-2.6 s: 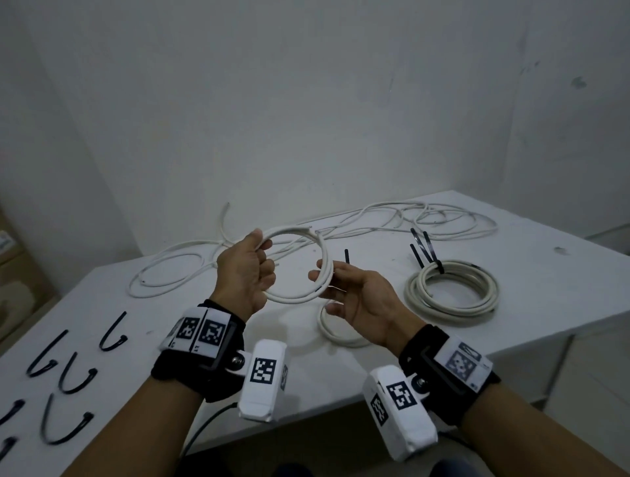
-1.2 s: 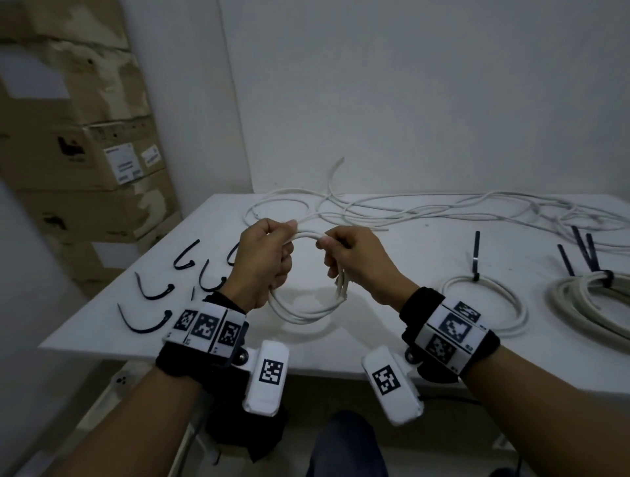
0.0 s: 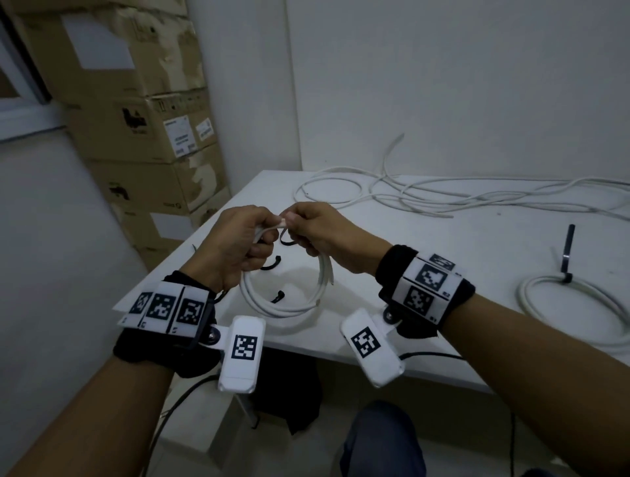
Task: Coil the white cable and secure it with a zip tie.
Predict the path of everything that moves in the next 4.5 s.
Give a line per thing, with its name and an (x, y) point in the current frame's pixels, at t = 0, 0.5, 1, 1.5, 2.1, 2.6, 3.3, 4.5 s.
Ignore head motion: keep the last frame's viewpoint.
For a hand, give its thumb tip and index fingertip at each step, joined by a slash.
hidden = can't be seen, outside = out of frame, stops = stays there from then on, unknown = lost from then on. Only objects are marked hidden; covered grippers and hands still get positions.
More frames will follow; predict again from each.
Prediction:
short white cable coil: (285, 273) (280, 266) (254, 281) (365, 264) (519, 284) (538, 264) (544, 255) (579, 294)
black zip tie: (277, 298) (277, 298) (257, 296) (452, 223) outside outside outside outside
left hand: (274, 221)/(271, 226) (256, 211)/(256, 227) (236, 223)/(218, 236) (352, 206)/(334, 221) (517, 221)/(524, 221) (557, 204)/(573, 199) (557, 213)/(587, 204) (597, 206)/(607, 214)
right hand: (286, 216)/(284, 231) (289, 210)/(284, 223) (292, 299)/(303, 306) (483, 252)/(476, 253) (601, 243)/(585, 242) (628, 205)/outside (623, 221)/(622, 205) (617, 206)/(619, 216)

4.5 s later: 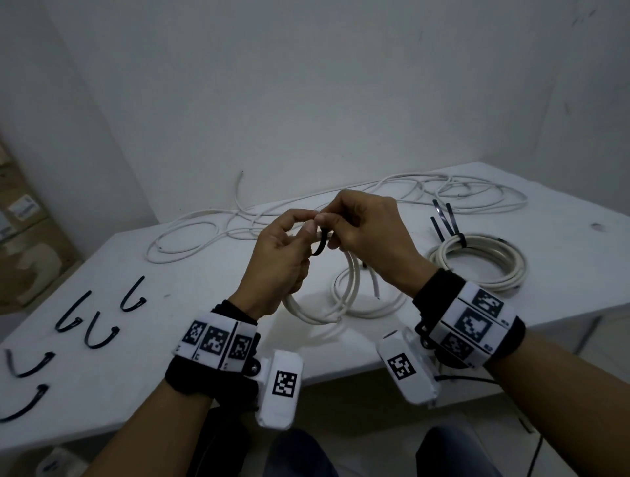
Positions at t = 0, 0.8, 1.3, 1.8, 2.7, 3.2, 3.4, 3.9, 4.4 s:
short white cable coil: (323, 285) (332, 279) (340, 292) (324, 283) (332, 285) (355, 273) (361, 273) (366, 287) (366, 287)
black zip tie: (321, 241) (328, 207) (334, 208) (290, 206) (300, 212) (330, 216) (347, 216) (357, 238) (356, 239)
left hand: (312, 218)/(322, 221) (319, 228)/(329, 227) (336, 233)/(333, 245) (299, 227)/(302, 232) (307, 232)/(313, 238) (334, 288)/(325, 259) (340, 277)/(322, 258) (336, 287)/(332, 283) (321, 220)/(312, 214)
right hand: (322, 215)/(328, 221) (327, 164)/(337, 174) (325, 195)/(344, 209) (364, 229)/(368, 236) (356, 259)/(368, 257) (382, 248)/(387, 244) (381, 261)/(390, 251) (387, 274)/(398, 274) (380, 195)/(380, 197)

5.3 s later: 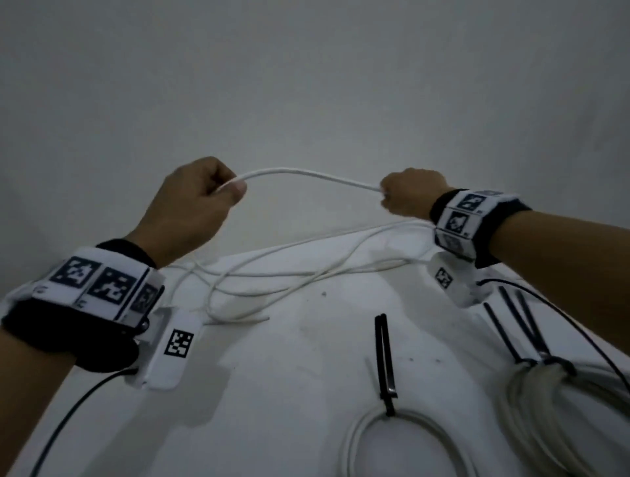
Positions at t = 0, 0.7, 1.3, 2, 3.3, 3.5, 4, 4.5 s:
long white cable: (305, 173) (551, 58) outside outside (591, 210) (547, 228) (506, 434) (480, 347)
left hand: (245, 175)/(237, 190) (596, 141)/(590, 112) outside (627, 103)/(588, 151) (426, 192)/(469, 276) (419, 227)/(472, 295) (488, 261)/(453, 217) (394, 267)/(428, 303)
right hand: (388, 195)/(392, 195) outside outside outside outside outside (525, 297)/(456, 279) (519, 246)/(511, 271)

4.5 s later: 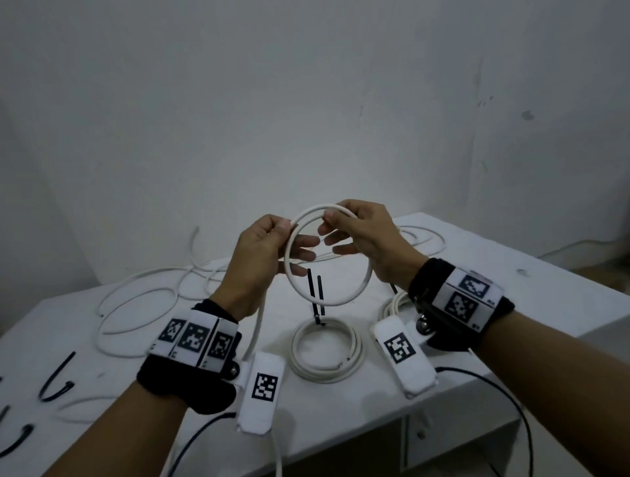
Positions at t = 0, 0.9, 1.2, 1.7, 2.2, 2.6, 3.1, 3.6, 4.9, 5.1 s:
long white cable: (328, 254) (299, 258) (282, 256) (245, 241) (192, 214) (212, 209) (207, 248) (255, 296) (297, 323) (298, 324)
left hand: (285, 219)/(297, 231) (264, 227)/(267, 235) (250, 219)/(244, 232) (203, 205)/(196, 220) (133, 180)/(127, 197) (153, 182)/(151, 197) (142, 221)/(137, 237) (207, 257)/(194, 275) (267, 280)/(259, 295) (267, 282)/(263, 289)
right hand: (325, 210)/(324, 219) (299, 219)/(306, 230) (292, 220)/(299, 229) (251, 420)/(276, 401) (302, 229)/(314, 219) (219, 362)/(207, 414) (270, 288)/(271, 295) (301, 258)/(283, 256) (298, 281)/(297, 291) (298, 282)/(304, 295)

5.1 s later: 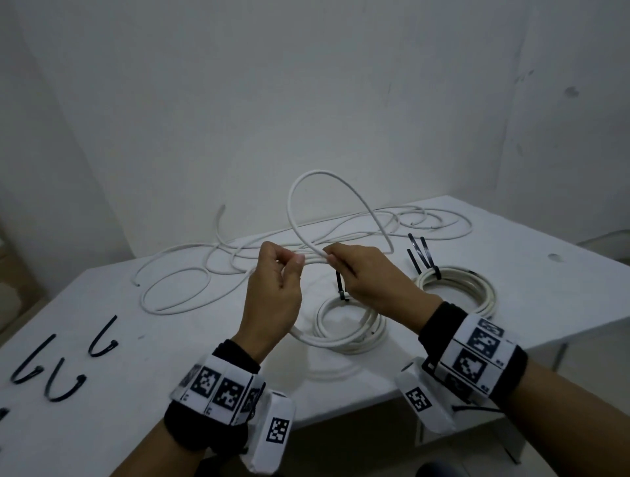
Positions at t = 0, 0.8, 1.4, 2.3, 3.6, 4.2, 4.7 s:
long white cable: (327, 295) (325, 271) (288, 241) (290, 272) (312, 284) (336, 224) (347, 200)
left hand: (298, 254)/(294, 260) (306, 237)/(289, 244) (251, 196)/(262, 222) (254, 235)/(263, 258) (298, 234)/(299, 252) (323, 190)/(289, 200) (310, 155)/(322, 182)
right hand: (328, 255)/(333, 268) (317, 219)/(319, 225) (347, 209)/(344, 219) (323, 225)/(308, 217) (294, 256)/(318, 246) (324, 172)/(339, 170) (347, 148)/(355, 152)

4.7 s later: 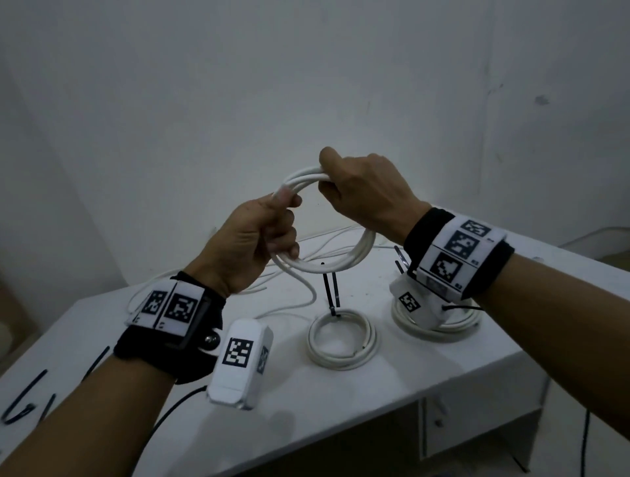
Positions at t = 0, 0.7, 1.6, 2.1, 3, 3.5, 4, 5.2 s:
long white cable: (325, 221) (290, 221) (312, 252) (325, 249) (319, 258) (297, 232) (309, 235) (289, 247)
left hand: (285, 182)/(299, 206) (226, 176)/(250, 201) (269, 202)/(280, 230) (290, 192)/(298, 222) (314, 204)/(302, 216) (264, 185)/(271, 205) (267, 192)/(278, 211) (244, 192)/(252, 213)
right hand: (321, 172)/(330, 175) (318, 264)/(288, 275) (333, 196)/(323, 198) (330, 193)/(319, 197) (310, 211)/(318, 195) (310, 231)/(298, 254) (332, 214)/(323, 244) (322, 177)/(301, 200)

